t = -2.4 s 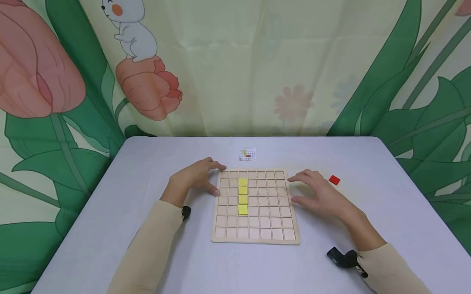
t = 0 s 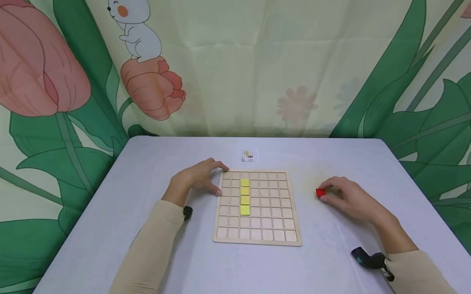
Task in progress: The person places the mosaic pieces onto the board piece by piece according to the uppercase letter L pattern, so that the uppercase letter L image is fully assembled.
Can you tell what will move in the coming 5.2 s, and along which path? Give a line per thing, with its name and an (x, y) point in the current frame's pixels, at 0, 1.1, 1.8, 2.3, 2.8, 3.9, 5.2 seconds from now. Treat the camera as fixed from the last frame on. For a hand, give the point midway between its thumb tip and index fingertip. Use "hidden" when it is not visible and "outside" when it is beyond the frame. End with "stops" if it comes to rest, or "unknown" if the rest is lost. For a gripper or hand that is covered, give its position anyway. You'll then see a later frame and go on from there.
red square mosaic tile: (321, 193) (289, 188) (267, 199) (257, 204) (256, 210) stops
right hand: (324, 196) (292, 192) (269, 202) (258, 206) (256, 212) (257, 211) (312, 187)

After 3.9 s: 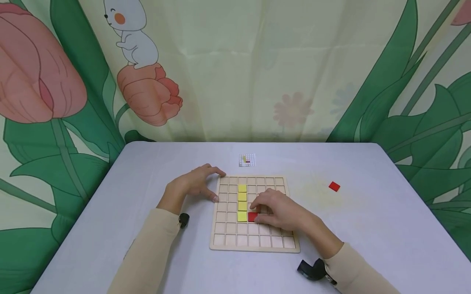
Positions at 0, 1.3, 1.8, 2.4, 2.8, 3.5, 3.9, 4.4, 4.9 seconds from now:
red square mosaic tile: (334, 186) (334, 186) (334, 186) (334, 186) (334, 186) (334, 186) (331, 186) (321, 184) (309, 186)
right hand: (254, 217) (309, 192) (323, 187) (335, 184) (340, 183) (338, 183) (334, 183) (325, 182) (312, 184)

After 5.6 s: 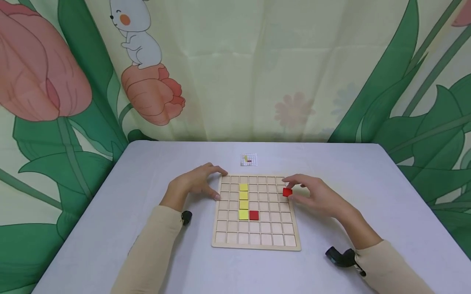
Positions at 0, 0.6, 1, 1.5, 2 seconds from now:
red square mosaic tile: (287, 192) (270, 208) (267, 210) (263, 215) (264, 216)
right hand: (290, 191) (272, 206) (267, 208) (263, 213) (265, 214)

